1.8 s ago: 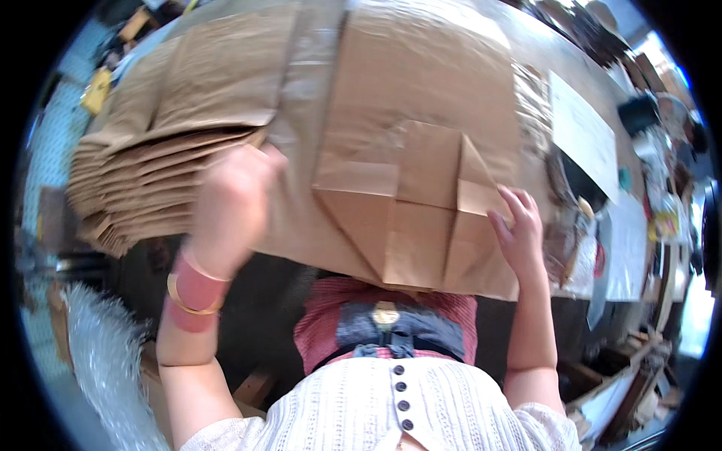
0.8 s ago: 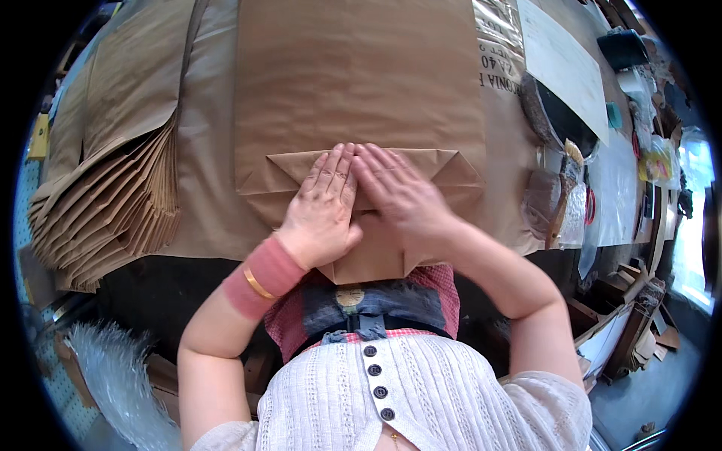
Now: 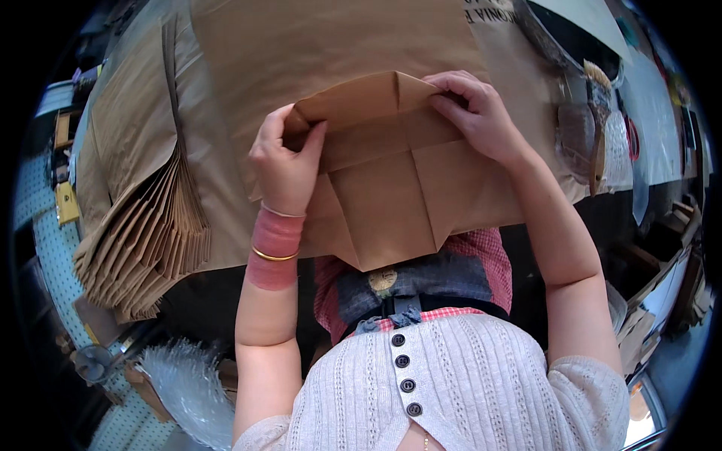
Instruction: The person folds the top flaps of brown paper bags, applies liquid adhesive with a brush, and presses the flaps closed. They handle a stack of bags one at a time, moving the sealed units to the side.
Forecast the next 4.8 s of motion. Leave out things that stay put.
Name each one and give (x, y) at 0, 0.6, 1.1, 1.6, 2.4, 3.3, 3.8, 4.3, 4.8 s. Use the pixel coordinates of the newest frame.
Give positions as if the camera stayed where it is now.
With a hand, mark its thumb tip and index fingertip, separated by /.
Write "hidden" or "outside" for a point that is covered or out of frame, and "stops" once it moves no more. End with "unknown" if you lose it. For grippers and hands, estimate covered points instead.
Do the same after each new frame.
brown paper bag: (355, 96) (350, 99) (344, 100) (337, 104) (334, 109) (317, 114) (322, 114) stops
left hand: (326, 125)/(301, 107) (300, 135)/(297, 112) (284, 130)/(296, 115) (284, 133)/(289, 122) (297, 145)/(299, 138) unknown
right hand: (433, 101)/(427, 89) (319, 136)/(310, 132) (306, 151)/(311, 141) (294, 145)/(304, 138) (327, 171)/(324, 164) (351, 170)/(327, 146) stops

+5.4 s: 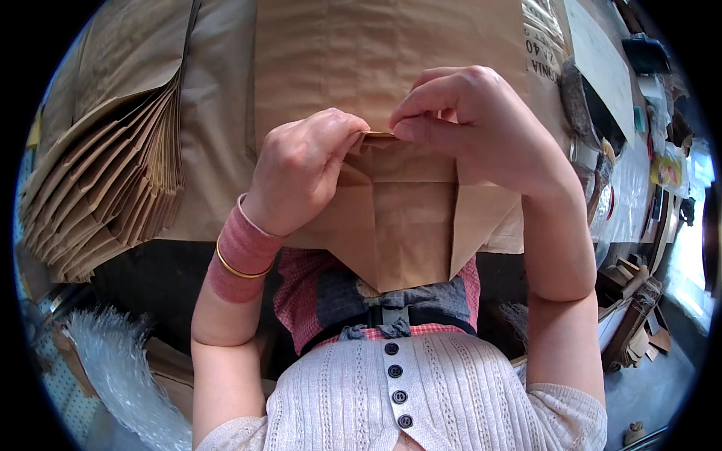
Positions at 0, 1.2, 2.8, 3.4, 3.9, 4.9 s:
brown paper bag: (388, 104) (385, 104) (375, 113) (380, 118) (379, 107) (378, 116)
left hand: (355, 135)/(360, 128) (354, 138)/(361, 130) (359, 146)/(355, 146) (349, 130)/(344, 130) (339, 140)/(342, 127) (338, 141)/(346, 134)
right hand: (406, 127)/(404, 118) (404, 123)/(409, 117) (375, 167)/(375, 160) (382, 189)/(378, 178) (383, 134)/(392, 127) (356, 159)/(377, 153)

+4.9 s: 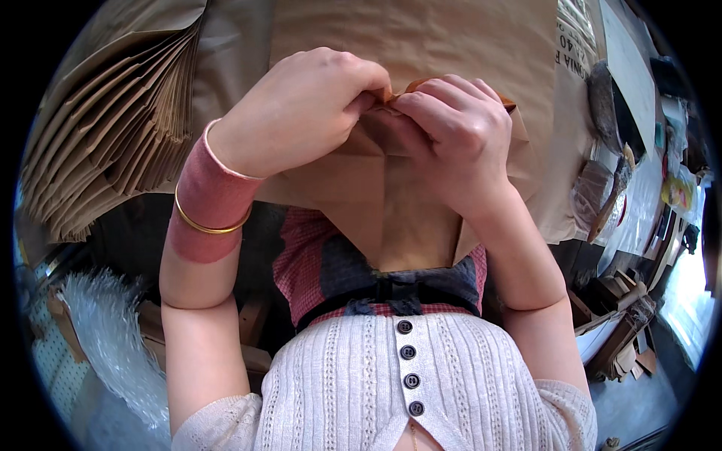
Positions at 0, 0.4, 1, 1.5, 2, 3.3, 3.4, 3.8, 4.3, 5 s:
brown paper bag: (413, 77) (416, 79) (417, 84) (421, 89) (431, 80) (440, 44) (434, 41) (451, 32) (468, 16) (453, 27)
wooden-handled glue brush: (615, 191) (615, 191) (615, 191) (615, 191) (615, 191) (615, 191) (615, 191) (621, 182) (637, 147) (656, 155)
left hand: (367, 98)/(376, 92) (373, 92)/(375, 87) (370, 77)/(365, 71) (354, 78)/(357, 67) (385, 41)/(386, 35) (334, 137)/(372, 98) (346, 135)/(370, 96) (349, 161)/(361, 115) (338, 166)/(365, 71) (369, 157)/(366, 39)
right hand: (385, 117)/(408, 115) (401, 151)/(402, 141) (397, 173)/(392, 155) (392, 192)/(396, 182) (393, 209)/(391, 165) (493, 166)/(496, 158) (494, 135)/(506, 134) (601, 204)/(602, 178) (636, 136)/(634, 139) (677, 174)/(671, 161)

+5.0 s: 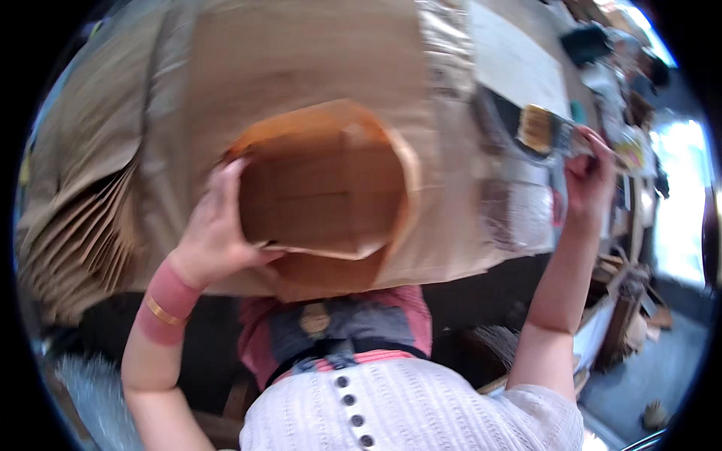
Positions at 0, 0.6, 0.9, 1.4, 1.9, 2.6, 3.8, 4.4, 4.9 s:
brown paper bag: (310, 118) (289, 144) (297, 147) (295, 144) (300, 145) (303, 140) (300, 144) (308, 141) (308, 142)
wooden-handled glue brush: (564, 135) (355, 207) (411, 213) (319, 221) (366, 211) (426, 203) (359, 129) (388, 274) (314, 242)
left hand: (273, 249)/(243, 159) (285, 251)/(267, 155) (280, 247)/(266, 166) (266, 254)/(254, 220) (265, 197)/(256, 194) (264, 176)/(268, 178) (275, 219)/(264, 168) (281, 191)/(278, 143) (273, 171)/(279, 145)
right hand: (592, 141)/(581, 132) (331, 195)/(331, 202) (401, 204)/(402, 208) (328, 224)/(313, 205) (363, 202)/(363, 202) (433, 186)/(421, 176) (397, 121)/(363, 111) (399, 283)/(386, 263) (320, 229)/(315, 226)

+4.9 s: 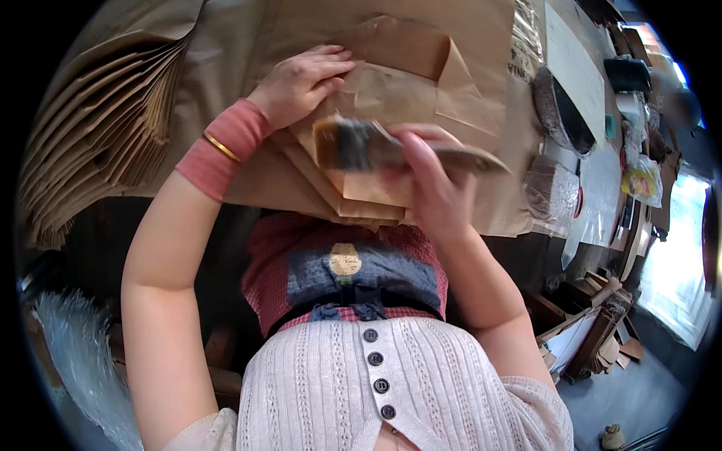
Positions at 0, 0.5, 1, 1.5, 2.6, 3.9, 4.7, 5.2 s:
brown paper bag: (384, 68) (384, 77) (383, 67) (386, 56) (387, 53) (394, 65) (389, 63) (382, 66)
wooden-handled glue brush: (400, 150) (427, 209) (452, 237) (471, 55) (569, 171) stops
left hand: (338, 85)/(350, 63) (338, 85)/(353, 65) (329, 89)/(347, 69) (324, 107)/(346, 83) (312, 87)/(318, 67) (298, 190)/(311, 156) (326, 109)/(316, 108) (339, 91)/(314, 83)
right hand: (400, 143)/(390, 142) (426, 201)/(424, 203) (442, 235)/(442, 216) (460, 50)/(460, 49) (534, 189)/(535, 163) (431, 202)/(442, 177) (441, 140)/(447, 140) (429, 111)/(450, 124)

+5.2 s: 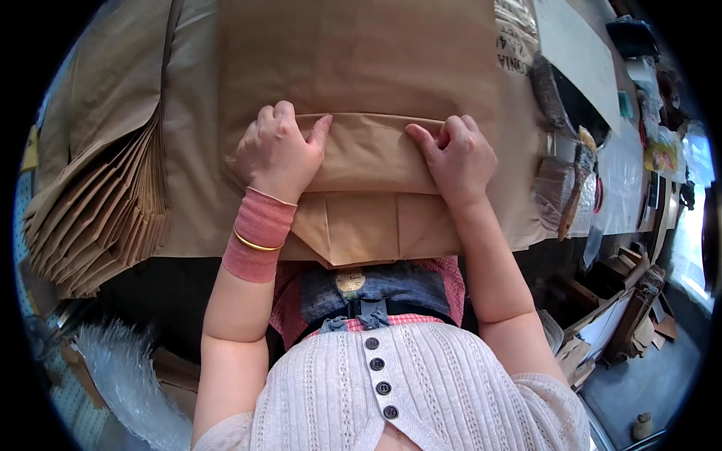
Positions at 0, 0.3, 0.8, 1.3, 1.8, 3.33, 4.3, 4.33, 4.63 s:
brown paper bag: (359, 90) (361, 77) (373, 81) (325, 12) (100, 82) (115, 68) stops
brown paper bag: (363, 225) (363, 225) (363, 225) (363, 225) (363, 225) (349, 85) (360, 97) (358, 97) (353, 90)
left hand: (320, 127)/(292, 124) (342, 193)/(347, 128) (324, 192)/(315, 117) (341, 113)/(327, 97) (68, 187)/(77, 170) (278, 149)/(270, 94) (278, 119)/(300, 83) (277, 120)/(302, 83) (274, 95)/(288, 85)
right hand: (419, 130)/(444, 140) (357, 192)/(366, 135) (369, 199)/(406, 134) (443, 189)/(440, 156) (402, 200)/(395, 181) (424, 138)/(423, 107) (299, 127)/(308, 118) (302, 125)/(309, 117) (299, 117)/(311, 117)

